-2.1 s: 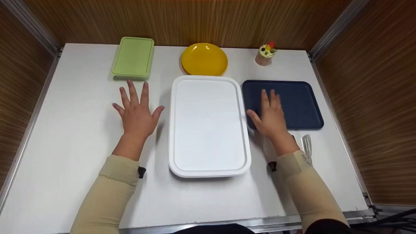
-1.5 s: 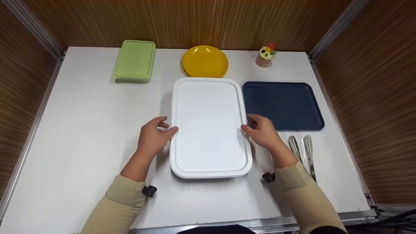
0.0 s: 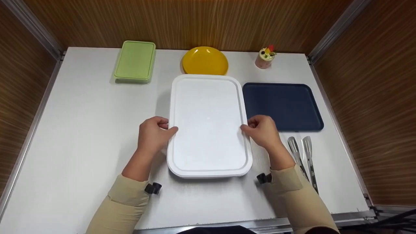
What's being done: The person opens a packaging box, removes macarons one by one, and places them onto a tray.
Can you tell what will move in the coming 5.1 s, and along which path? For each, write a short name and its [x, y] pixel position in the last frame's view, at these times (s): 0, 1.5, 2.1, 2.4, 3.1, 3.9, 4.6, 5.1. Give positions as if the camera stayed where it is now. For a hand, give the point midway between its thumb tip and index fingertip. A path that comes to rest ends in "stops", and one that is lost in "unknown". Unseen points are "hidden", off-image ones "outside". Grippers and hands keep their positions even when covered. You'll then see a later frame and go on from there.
large white box lid: [209, 124] [137, 122] [115, 129] [113, 132] [114, 132] [112, 131] [108, 132] [108, 132]
left hand: [175, 124] [99, 121] [77, 130] [74, 131] [78, 130] [79, 132] [86, 107] [174, 132]
right hand: [249, 124] [184, 130] [155, 139] [145, 145] [139, 141] [137, 140] [212, 117] [300, 135]

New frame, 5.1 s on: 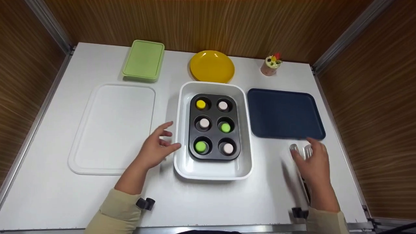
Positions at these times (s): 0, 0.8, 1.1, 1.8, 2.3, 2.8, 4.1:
metal tongs: [304, 170] [306, 172] [307, 174] [309, 160] [305, 144] [270, 125] [230, 145]
right hand: [303, 142] [308, 178] [311, 189] [320, 171] [315, 158] [283, 139] [244, 151]

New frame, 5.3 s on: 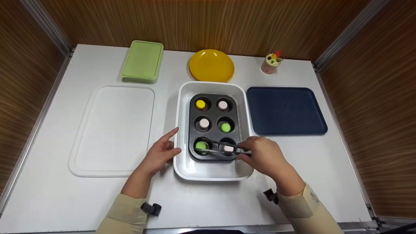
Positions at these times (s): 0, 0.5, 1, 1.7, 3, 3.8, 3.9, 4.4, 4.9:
metal tongs: [224, 148] [223, 147] [224, 147] [224, 146] [269, 105] [274, 101] [274, 101] [271, 104] [269, 104]
green macaron: [201, 146] [201, 146] [201, 146] [201, 145] [246, 88] [260, 87] [259, 89] [256, 93] [256, 93]
right hand: [242, 151] [241, 148] [242, 149] [241, 150] [285, 114] [286, 109] [285, 109] [281, 111] [281, 113]

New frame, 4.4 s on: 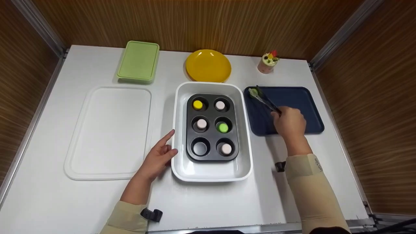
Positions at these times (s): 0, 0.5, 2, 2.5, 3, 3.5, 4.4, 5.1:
metal tongs: [268, 103] [267, 104] [238, 115] [224, 124] [220, 129] [219, 129] stops
right hand: [278, 110] [278, 113] [253, 122] [240, 129] [236, 136] stops

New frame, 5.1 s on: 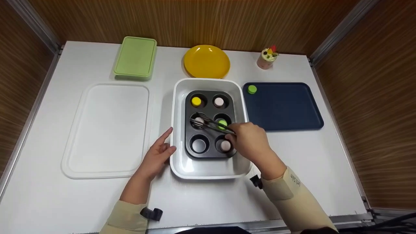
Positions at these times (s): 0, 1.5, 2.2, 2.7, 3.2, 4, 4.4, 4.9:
metal tongs: [215, 126] [247, 107] [281, 94] [289, 95] [288, 98] [286, 98] [278, 95] [251, 91]
pale pink macaron: [199, 121] [225, 94] [266, 81] [277, 84] [277, 87] stops
right hand: [233, 134] [262, 114] [293, 103] [300, 103] [296, 106] [295, 107] [289, 103] [265, 100]

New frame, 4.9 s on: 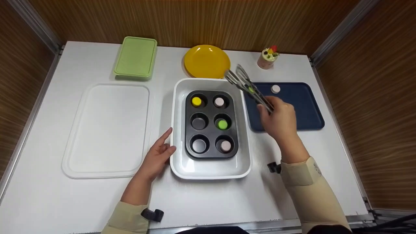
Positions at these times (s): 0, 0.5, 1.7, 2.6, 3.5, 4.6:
metal tongs: [252, 91] [225, 92] [214, 103] [214, 104] [228, 96] [299, 85]
yellow macaron: [196, 101] [196, 101] [196, 101] [197, 100] [208, 88] [285, 75]
right hand: [265, 100] [241, 100] [230, 110] [229, 110] [242, 102] [312, 92]

